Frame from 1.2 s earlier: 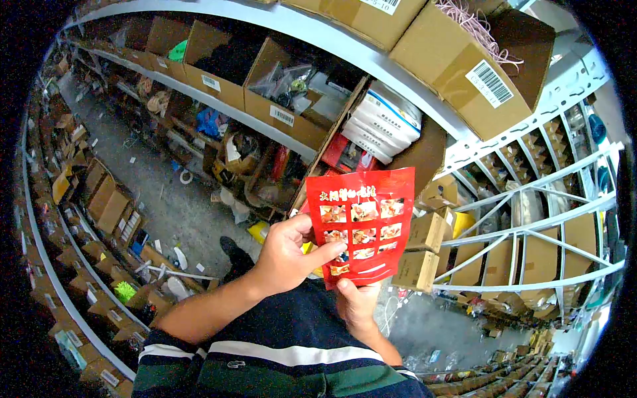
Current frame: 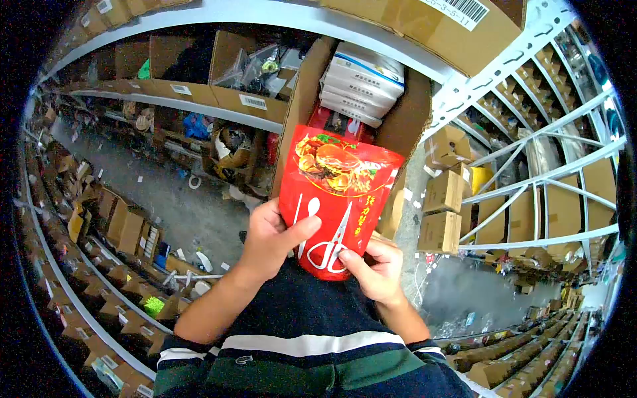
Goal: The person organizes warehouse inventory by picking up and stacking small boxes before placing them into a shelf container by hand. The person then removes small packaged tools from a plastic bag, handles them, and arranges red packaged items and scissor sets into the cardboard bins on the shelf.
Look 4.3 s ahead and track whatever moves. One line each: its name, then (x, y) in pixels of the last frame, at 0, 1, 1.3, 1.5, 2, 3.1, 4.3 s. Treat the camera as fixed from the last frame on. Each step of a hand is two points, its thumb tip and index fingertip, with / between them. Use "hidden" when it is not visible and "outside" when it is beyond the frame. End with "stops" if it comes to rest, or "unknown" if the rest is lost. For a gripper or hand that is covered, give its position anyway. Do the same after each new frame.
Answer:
red plastic pouch printed with crab and tools: (333, 202) (220, 193) (352, 282) (358, 307) (350, 298) (353, 274) (355, 275)
red blister pack with white scissors set: hidden (330, 185) (330, 185) (330, 185) (330, 185) (359, 157) (346, 135)
left hand: (318, 223)/(318, 202) (201, 215)/(199, 198) (306, 273)/(313, 249) (318, 209)/(328, 193) (342, 139)/(342, 135) (331, 156)/(335, 146) (335, 79)/(331, 72)
right hand: (340, 254)/(338, 241) (335, 279)/(335, 253) (345, 288)/(342, 270) (365, 293)/(354, 276) (359, 290)/(352, 273) (350, 275)/(353, 262) (351, 276)/(354, 264)

